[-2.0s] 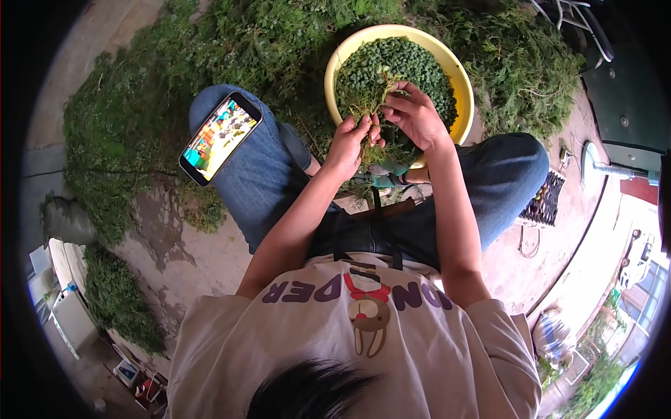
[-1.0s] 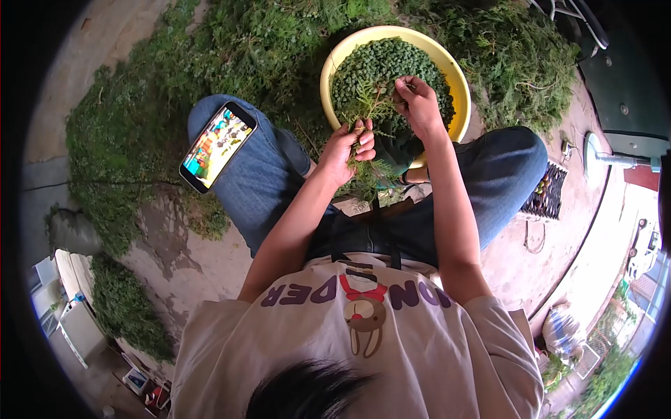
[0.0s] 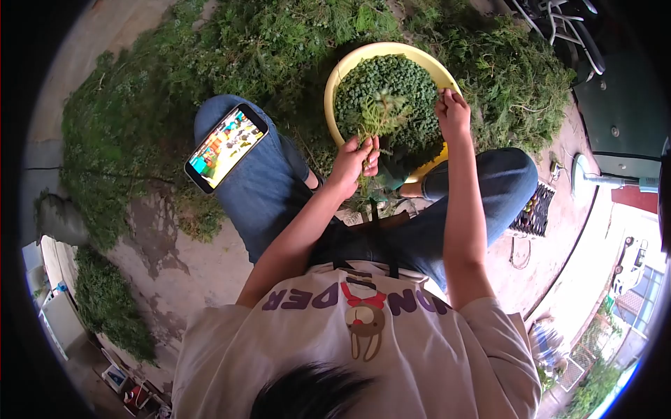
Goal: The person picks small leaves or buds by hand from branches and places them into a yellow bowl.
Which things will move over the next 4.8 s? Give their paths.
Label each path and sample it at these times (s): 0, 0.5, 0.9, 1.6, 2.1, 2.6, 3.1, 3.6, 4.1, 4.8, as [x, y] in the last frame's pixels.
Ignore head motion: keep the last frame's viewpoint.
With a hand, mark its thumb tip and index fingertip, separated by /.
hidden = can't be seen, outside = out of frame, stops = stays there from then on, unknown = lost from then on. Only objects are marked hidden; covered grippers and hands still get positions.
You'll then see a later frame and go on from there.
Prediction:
light green cypress sprig: [377, 119] [371, 117] [371, 118] [379, 124] [383, 134] [381, 133] [378, 134] [377, 134] [372, 135] [372, 125]
left hand: [374, 142]/[379, 145] [367, 135]/[373, 138] [368, 137]/[373, 144] [373, 145]/[380, 149] [379, 152]/[384, 156] [374, 144]/[378, 152] [374, 145]/[378, 152] [372, 140]/[374, 153] [369, 144]/[370, 156] [366, 136]/[369, 150]
right hand: [448, 91]/[442, 92] [403, 102]/[396, 104] [438, 88]/[427, 89] [410, 108]/[394, 97] [408, 109]/[397, 107] [403, 109]/[401, 110] [395, 111]/[393, 113] [397, 113]/[389, 112] [411, 101]/[406, 102] [395, 111]/[390, 104]

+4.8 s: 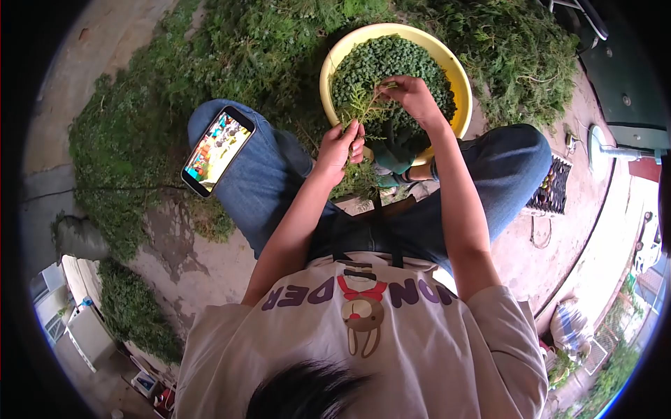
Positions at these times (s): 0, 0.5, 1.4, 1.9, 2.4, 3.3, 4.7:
light green cypress sprig: [362, 109] [359, 109] [360, 107] [374, 118] [376, 111] [382, 122] [353, 117]
left hand: [355, 121]/[361, 135] [358, 121]/[361, 133] [353, 126]/[352, 119] [365, 128]/[370, 130] [360, 125]/[370, 128] [363, 144]/[367, 132] [344, 121]/[354, 107]
right hand: [385, 91]/[379, 85] [388, 93]/[388, 90] [383, 78]/[376, 72] [393, 99]/[388, 98] [403, 92]/[388, 82] [392, 80]/[394, 77] [425, 67]/[422, 63]

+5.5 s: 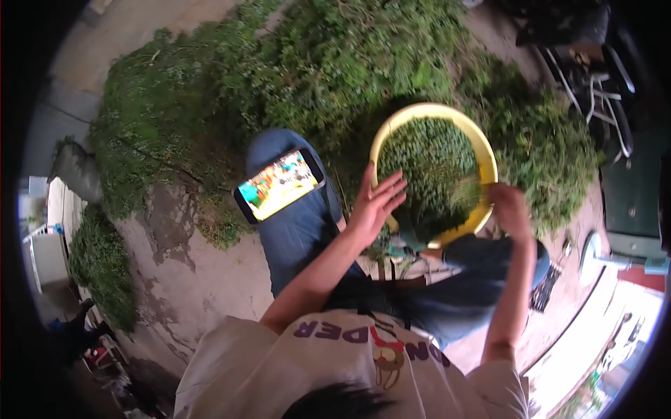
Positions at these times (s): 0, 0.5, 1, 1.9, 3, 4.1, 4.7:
dark green cypress sprig: hidden hidden [306, 97] [444, 191] [424, 200] [432, 206] [430, 213]
left hand: [390, 190]/[379, 164] [413, 197]/[406, 182] [411, 190]/[409, 177] [438, 206]/[433, 201] [409, 185]/[410, 187] [433, 189]/[427, 185] [434, 198]/[429, 193]
right hand: [501, 193]/[498, 189] [405, 84]/[405, 74] [326, 105]/[325, 103] [449, 214]/[451, 216] [421, 212]/[427, 222] [432, 216]/[430, 225] [442, 214]/[439, 226]

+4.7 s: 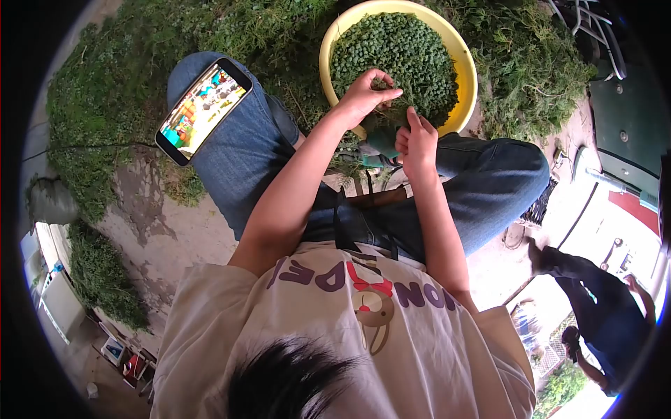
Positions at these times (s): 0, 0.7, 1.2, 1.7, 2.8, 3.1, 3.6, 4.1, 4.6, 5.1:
left hand: [400, 90]/[393, 86] [405, 93]/[396, 93] [410, 100]/[403, 95] [405, 89]/[396, 95] [411, 74]/[402, 89] [390, 50]/[384, 67] [399, 55]/[369, 51] [410, 90]/[394, 70] [401, 79]/[388, 81] [398, 84]/[392, 92]
right hand: [412, 109]/[411, 123] [413, 108]/[408, 124] [402, 111]/[405, 103] [395, 107]/[396, 110] [401, 105]/[406, 111] [402, 105]/[407, 110] [417, 100]/[420, 109] [414, 103]/[413, 104] [407, 105]/[403, 107] [401, 106]/[397, 122]

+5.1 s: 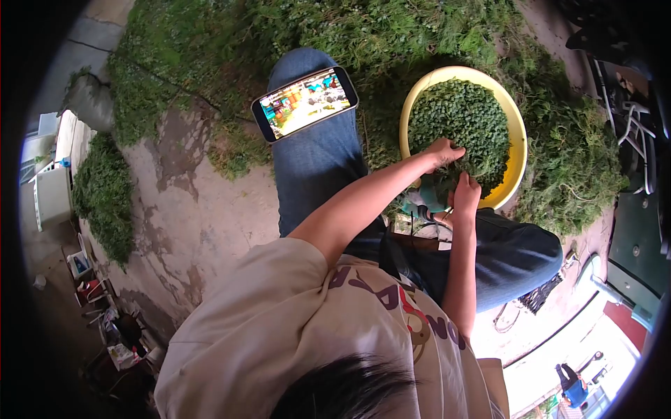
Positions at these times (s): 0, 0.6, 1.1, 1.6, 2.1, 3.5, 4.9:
dark green cypress sprig: [461, 169] [473, 171] [472, 154] [477, 151] [474, 160] [462, 152] [480, 162]
left hand: [468, 152]/[458, 156] [476, 151]/[456, 147] [473, 155]/[464, 140] [467, 144]/[464, 138] [478, 169]/[475, 152] [460, 111]/[457, 112] [464, 160]/[454, 159]
right hand: [465, 171]/[457, 183] [478, 174]/[461, 169] [470, 167]/[468, 165] [479, 166]/[474, 166] [478, 166]/[470, 171] [474, 179]/[479, 173] [467, 172]/[466, 172]

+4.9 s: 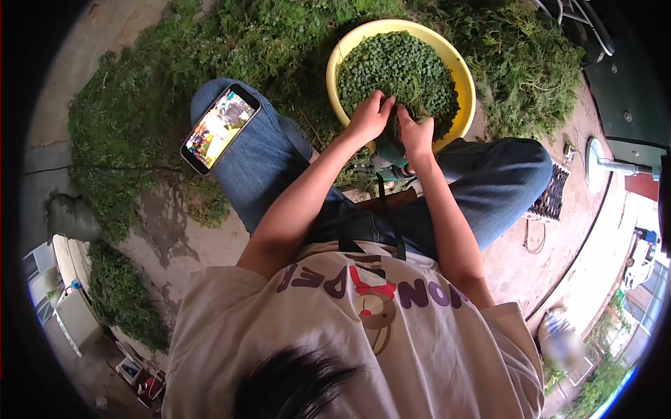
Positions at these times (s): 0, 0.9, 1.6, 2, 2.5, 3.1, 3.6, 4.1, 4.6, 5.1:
left hand: [392, 101]/[383, 105] [393, 97]/[387, 101] [393, 94]/[387, 99] [388, 93]/[377, 87] [370, 90]/[370, 95] [388, 84]/[381, 95] [370, 80]/[368, 89] [398, 96]/[396, 103] [396, 88]/[387, 83] [405, 101]/[397, 101]
right hand: [401, 109]/[402, 110] [403, 107]/[406, 113] [400, 107]/[404, 117] [393, 108]/[395, 119] [389, 114]/[390, 122] [414, 105]/[417, 114] [406, 108]/[408, 119] [417, 104]/[419, 112] [416, 105]/[413, 110] [413, 103]/[413, 104]

